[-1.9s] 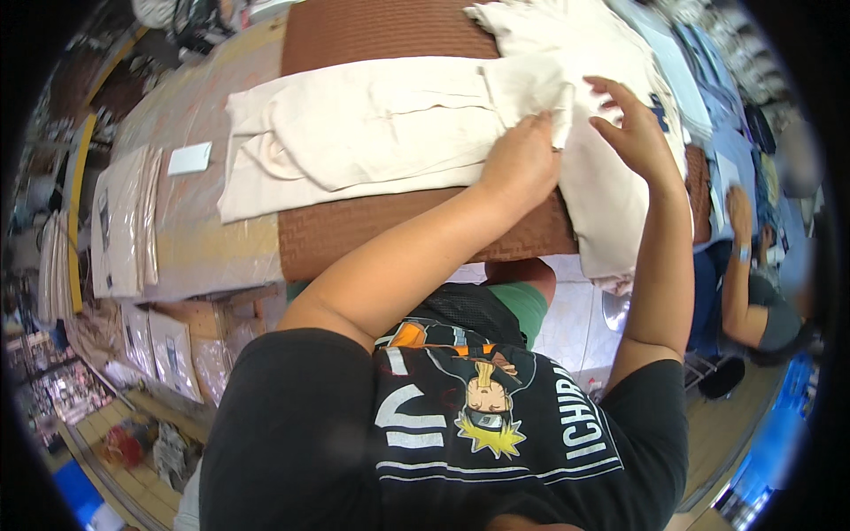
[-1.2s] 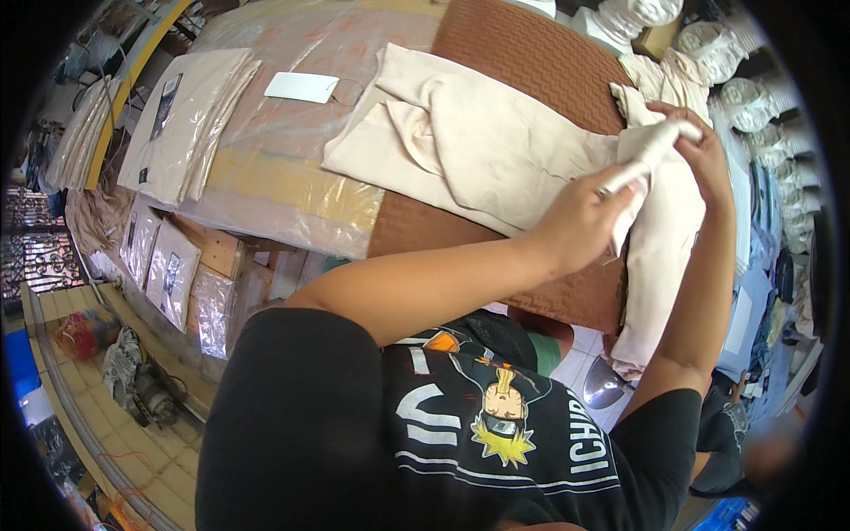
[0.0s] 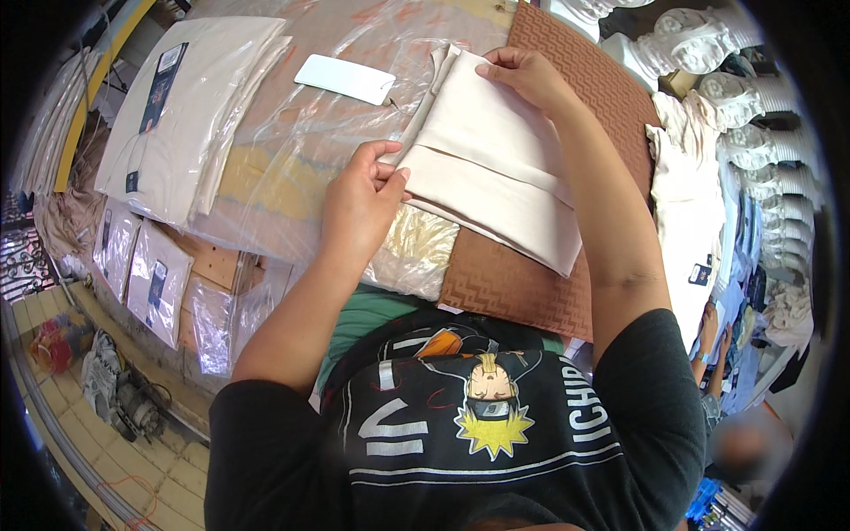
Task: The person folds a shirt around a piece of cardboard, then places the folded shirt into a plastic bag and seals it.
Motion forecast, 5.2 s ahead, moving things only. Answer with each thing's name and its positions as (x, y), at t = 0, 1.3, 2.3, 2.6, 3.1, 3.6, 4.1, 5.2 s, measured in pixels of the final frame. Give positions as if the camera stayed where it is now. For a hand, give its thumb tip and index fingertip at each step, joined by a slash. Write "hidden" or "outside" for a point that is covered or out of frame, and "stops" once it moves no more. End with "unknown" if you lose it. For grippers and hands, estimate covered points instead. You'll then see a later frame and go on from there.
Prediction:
cream buttoned shirt with hang tag: (489, 159) (488, 166) (523, 173) (528, 176) (520, 169) (507, 167) (501, 164) (631, 174)
left hand: (407, 173)/(397, 153) (243, 233)/(241, 223) (483, 113)/(487, 83) unknown
right hand: (477, 69)/(480, 71) (483, 66)/(486, 62) (576, 220)/(584, 221) (583, 239)/(590, 245) (576, 237)/(581, 237) (410, 200)/(429, 139) (400, 196)/(425, 140) (706, 191)/(681, 163)

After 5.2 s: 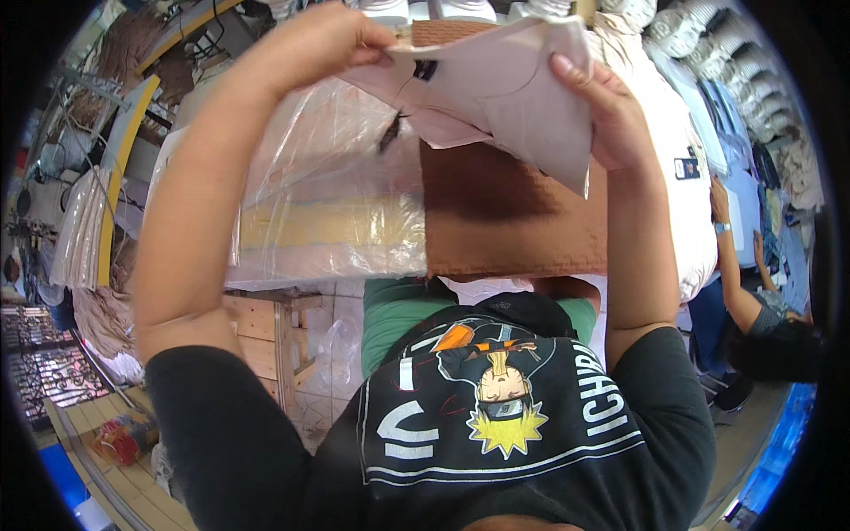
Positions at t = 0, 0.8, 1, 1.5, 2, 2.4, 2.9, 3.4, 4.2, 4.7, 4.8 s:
cream buttoned shirt with hang tag: (485, 90) (503, 213) (501, 211) (498, 212) (509, 211) stops
left hand: (373, 61)/(388, 52) (469, 112)/(457, 126) (451, 114)/(450, 119) (434, 106)/(434, 114) (470, 124)/(445, 105) (501, 221)/(479, 177) (506, 174)/(481, 149) (320, 352)/(322, 353) (342, 359)/(338, 363) (361, 359)/(359, 362) (362, 361)/(361, 363)
right hand: (559, 62)/(537, 60) (562, 141)/(547, 141) (560, 133)/(553, 138) (562, 128)/(557, 134) (586, 134)/(590, 129) (586, 188)/(586, 175) (605, 205)/(605, 191) (526, 205)/(522, 187) (292, 291)/(279, 292) (264, 298)/(254, 298) (265, 308)/(256, 305)

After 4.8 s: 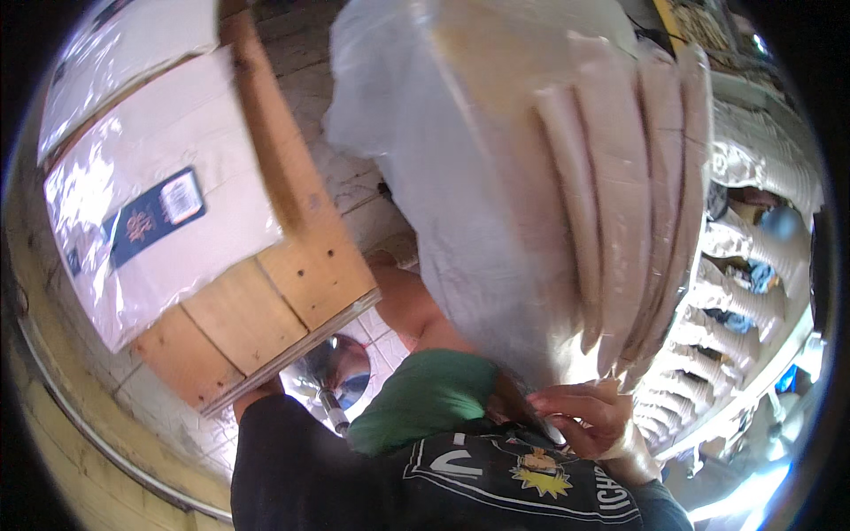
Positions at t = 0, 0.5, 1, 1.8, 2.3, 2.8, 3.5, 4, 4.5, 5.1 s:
clear plastic bag: hidden hidden outside (634, 396) (611, 402) (612, 418) (684, 351) stops
stack of bagged cream shirts: (624, 206) (624, 206) (624, 206) (624, 206) (624, 206) (624, 206) (624, 206) (559, 108) (556, 122) hidden
left hand: (254, 313)/(247, 311) (353, 332)/(359, 330) (622, 488)/(622, 489) (598, 415)/(612, 400) (593, 412)/(605, 401) (585, 428)/(590, 427) (672, 349)/(697, 330) (612, 204)/(545, 106) (643, 235)/(595, 151) unknown
right hand: (548, 416)/(539, 402) (565, 453)/(573, 435) (539, 503)/(548, 476) (599, 422)/(591, 418) (611, 440)/(614, 426) (585, 436)/(588, 436) (578, 430)/(582, 425) (671, 350)/(681, 332) (669, 180)/(654, 176) unknown

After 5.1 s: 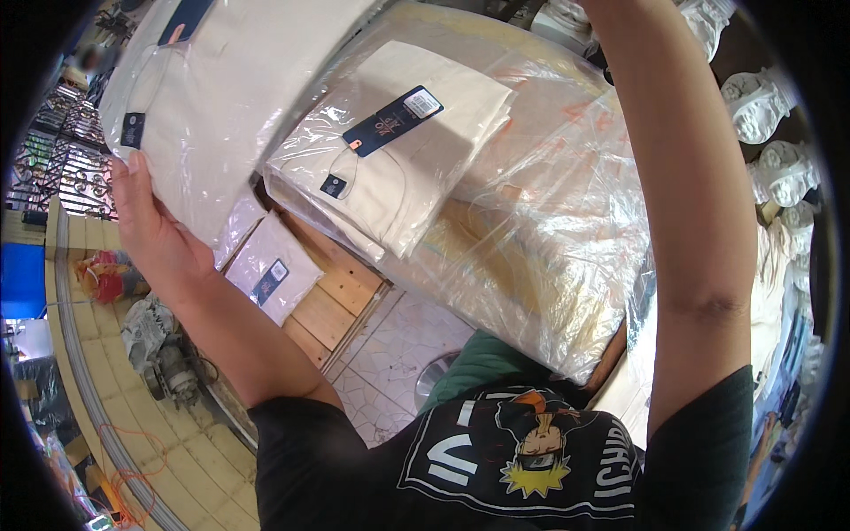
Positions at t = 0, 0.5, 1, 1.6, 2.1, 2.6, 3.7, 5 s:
stack of bagged cream shirts: (219, 86) (369, 124) (376, 147) (284, 100) (248, 101) (293, 102) (230, 70) (374, 140)
left hand: (136, 163)/(130, 148) (312, 200)/(282, 177) (322, 210)/(301, 186) (199, 191)/(187, 161) (143, 164)/(159, 140) (196, 141)/(217, 131) (151, 71)/(177, 61) (315, 169)/(286, 151)
right hand: outside (462, 29)/(457, 27) (456, 70)/(463, 72) outside outside outside outside (454, 63)/(462, 71)

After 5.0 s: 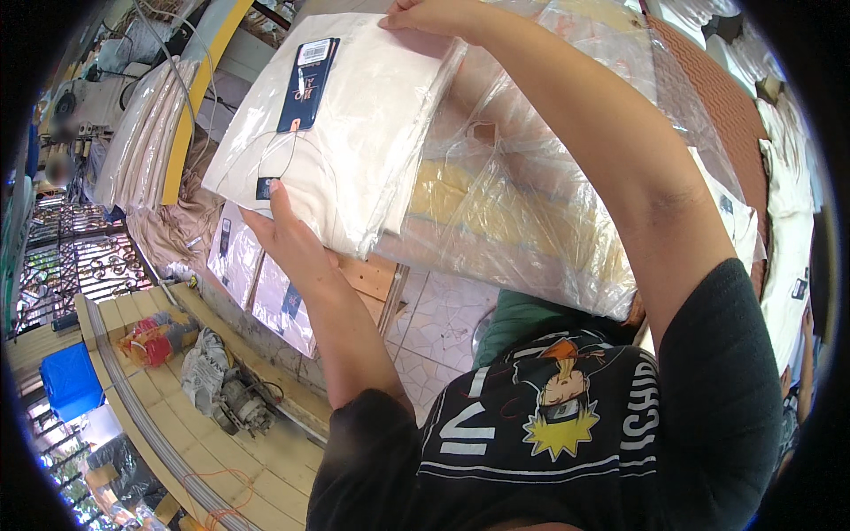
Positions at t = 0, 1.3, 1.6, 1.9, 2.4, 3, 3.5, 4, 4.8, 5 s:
clear plastic bag: (691, 126) (691, 126) (691, 126) (691, 126) (691, 126) (691, 126) (691, 126) (705, 196) (650, 132) (629, 97)
stack of bagged cream shirts: (332, 130) (314, 134) (332, 126) (341, 117) (350, 101) (344, 116) (352, 110) stops
left hand: (277, 183)/(249, 176) (270, 202)/(248, 213) (294, 198)/(264, 209) (289, 184)/(261, 186) (301, 179)/(271, 182) (291, 193)/(265, 202) (288, 228)/(237, 213) (699, 275)/(711, 249) (677, 188)/(668, 172) (638, 167)/(627, 146)
right hand: (383, 25)/(397, 29) (349, 19)/(357, 16) (383, 30)/(390, 27) (409, 26)/(416, 24) (403, 14)/(399, 11) (398, 32)/(406, 18) (810, 248)/(810, 222) (763, 379)/(770, 361) (672, 286)/(670, 279) (659, 273)/(659, 274)

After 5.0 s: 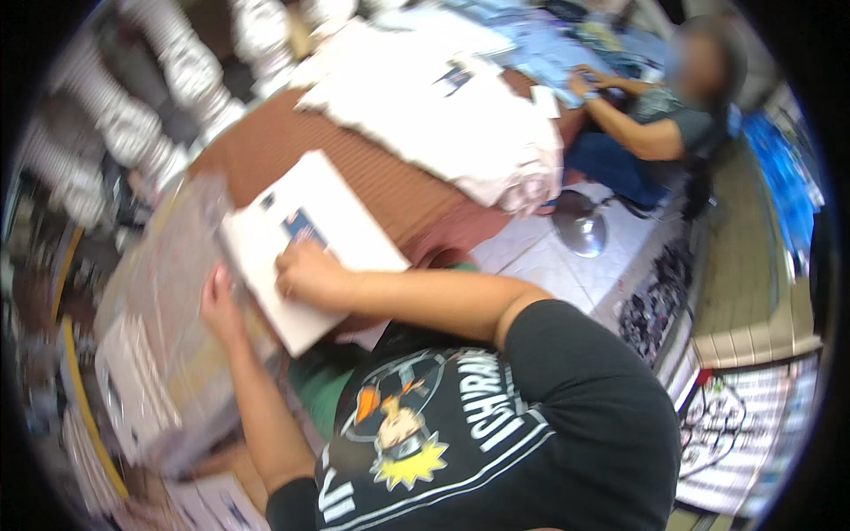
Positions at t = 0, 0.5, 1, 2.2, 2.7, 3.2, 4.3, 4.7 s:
clear plastic bag: (193, 246) (189, 248) (200, 230) (225, 267) (251, 252) (134, 287) (206, 363) (188, 385)
left hand: (222, 270)/(220, 264) (224, 278)/(226, 268) (241, 251)/(220, 234) (300, 288)/(264, 266) (216, 255)/(218, 250) (182, 359)/(172, 358) (169, 314)/(173, 299) (130, 366)/(133, 357)
right hand: (291, 291)/(295, 290) (291, 297)/(293, 296) (340, 340)/(348, 323) (257, 238)/(257, 230) (254, 237)/(240, 232) (188, 276)/(166, 287) (142, 281)/(143, 271) (132, 371)/(120, 343)

